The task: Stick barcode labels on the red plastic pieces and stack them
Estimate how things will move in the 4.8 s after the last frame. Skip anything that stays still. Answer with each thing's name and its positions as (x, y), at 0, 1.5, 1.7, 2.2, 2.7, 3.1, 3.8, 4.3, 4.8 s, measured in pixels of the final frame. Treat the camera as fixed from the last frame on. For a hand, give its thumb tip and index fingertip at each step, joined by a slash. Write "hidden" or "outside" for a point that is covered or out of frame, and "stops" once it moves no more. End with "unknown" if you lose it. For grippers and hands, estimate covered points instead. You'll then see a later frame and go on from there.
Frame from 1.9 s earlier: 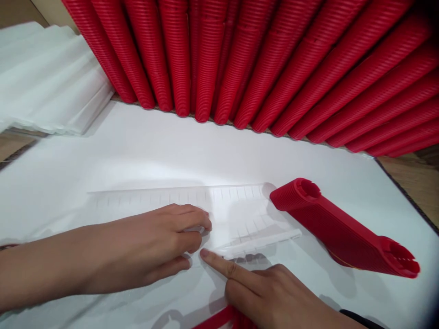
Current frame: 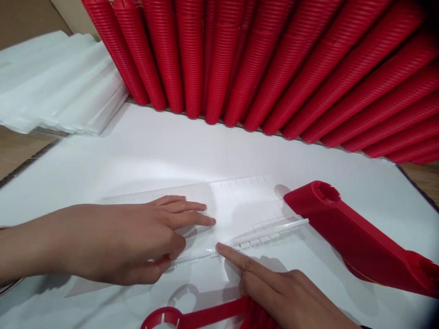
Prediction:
white barcode label sheet: (195, 228) (208, 212) (208, 211) (211, 211) stops
bunch of red ring-ended plastic pieces: (247, 313) (260, 297) stops
left hand: (162, 265)/(164, 272) (173, 235)/(174, 244) (167, 234)/(163, 247) (152, 231)/(152, 245) (157, 233)/(150, 246) (152, 236)/(152, 245) (147, 240)/(143, 248) (136, 239)/(132, 248) (137, 237)/(125, 241)
right hand: (249, 311)/(227, 278) (272, 286)/(233, 259) (270, 285)/(233, 258) (266, 287)/(233, 258) unknown

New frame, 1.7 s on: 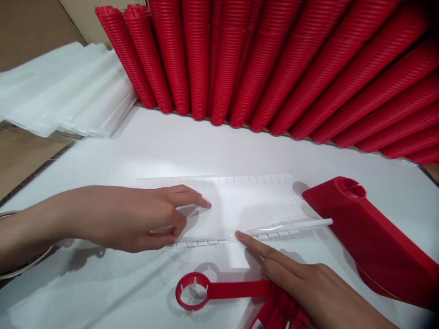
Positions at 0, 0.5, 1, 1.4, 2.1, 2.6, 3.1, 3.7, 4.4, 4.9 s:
white barcode label sheet: (214, 212) (217, 211) (216, 211) (217, 211) (218, 210) (218, 210) (218, 210) (220, 211) (220, 211) (204, 190)
bunch of red ring-ended plastic pieces: (271, 302) (272, 300) (271, 300) (271, 300) (272, 299) (273, 299) (272, 299) (272, 299) (271, 302) outside
left hand: (174, 232)/(170, 245) (159, 229)/(159, 243) (164, 230)/(158, 243) (159, 234)/(159, 244) (154, 238)/(150, 246) (144, 236)/(140, 245) (145, 234)/(133, 238) (128, 238)/(127, 241) (134, 218)/(128, 223) (204, 228)/(223, 200)

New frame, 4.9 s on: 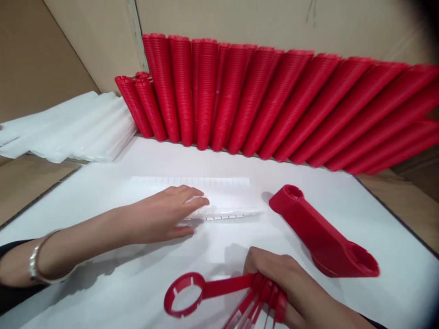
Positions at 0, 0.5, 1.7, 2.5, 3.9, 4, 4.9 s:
white barcode label sheet: (189, 196) (162, 204) (114, 222) stops
bunch of red ring-ended plastic pieces: (252, 294) (273, 249) (245, 244) (240, 247) (231, 258) (230, 258) (254, 239)
left hand: (190, 228)/(205, 207) (183, 198)/(194, 184) (199, 199)/(200, 196) (201, 219)/(200, 217) (243, 223)/(233, 220) (242, 222)/(233, 221) (240, 224)/(235, 224)
right hand: (264, 285)/(256, 298) (302, 251)/(295, 244) (282, 250)/(268, 243) (279, 251)/(263, 242) (272, 261)/(253, 251) (271, 262)/(253, 252) (297, 246)/(282, 226)

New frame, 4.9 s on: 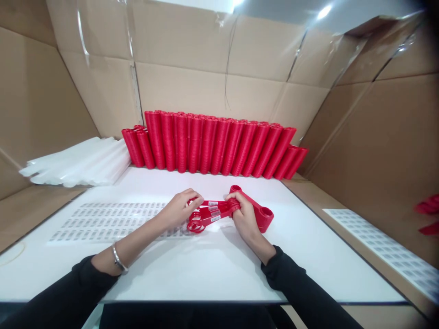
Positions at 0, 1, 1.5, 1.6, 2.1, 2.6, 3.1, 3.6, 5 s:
bunch of red ring-ended plastic pieces: (213, 211) (270, 196) (277, 203) (276, 204) (268, 203) stops
bunch of red ring-ended plastic pieces: (251, 202) (251, 202) (254, 204) (253, 203) (253, 204) (251, 203) (252, 201) (226, 185) (200, 194)
left hand: (203, 200)/(203, 205) (261, 188)/(254, 194) (244, 204)/(245, 204) (244, 204)/(244, 203) (245, 206)/(244, 205) (241, 207)/(242, 205) (242, 204)/(241, 203) (218, 170)/(217, 175) (191, 199)/(188, 203)
right hand: (235, 210)/(226, 202) (265, 200)/(257, 197) (274, 210)/(273, 211) (275, 206)/(272, 202) (263, 218)/(260, 212) (268, 215)/(263, 210) (270, 214)/(265, 211) (239, 204)/(239, 199) (212, 208)/(207, 208)

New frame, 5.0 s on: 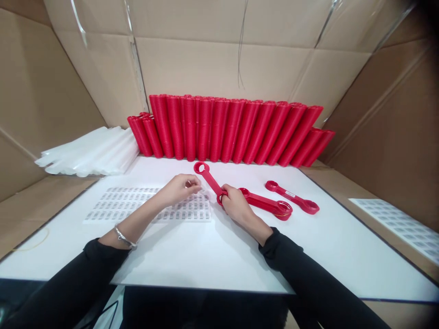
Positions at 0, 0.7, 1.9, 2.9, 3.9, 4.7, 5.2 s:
bunch of red ring-ended plastic pieces: (212, 183) (206, 185) (212, 186) (207, 191) (204, 193) (207, 196) (209, 195)
left hand: (203, 188)/(200, 192) (207, 185)/(204, 190) (193, 182)/(192, 190) (208, 185)/(202, 187) (198, 170)/(193, 165) (192, 191)/(193, 193) (192, 189)/(193, 192)

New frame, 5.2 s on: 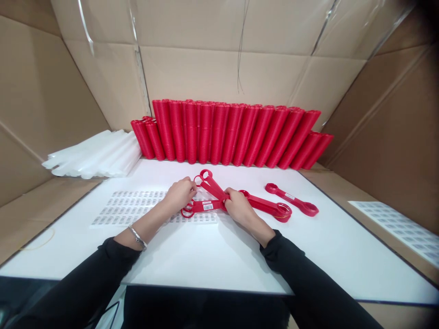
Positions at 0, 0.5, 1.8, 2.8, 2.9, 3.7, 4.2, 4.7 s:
left hand: (194, 191)/(195, 194) (208, 185)/(205, 188) (197, 174)/(194, 169) (202, 186)/(199, 189) (207, 187)/(204, 190) (210, 187)/(205, 191) (196, 172)/(195, 170) (190, 183)/(191, 184)
right hand: (229, 203)/(222, 200) (226, 200)/(218, 197) (224, 200)/(216, 195) (224, 204)/(218, 200) (224, 204)/(217, 200) (222, 205)/(215, 201) (221, 206)/(212, 203) (225, 202)/(217, 198)

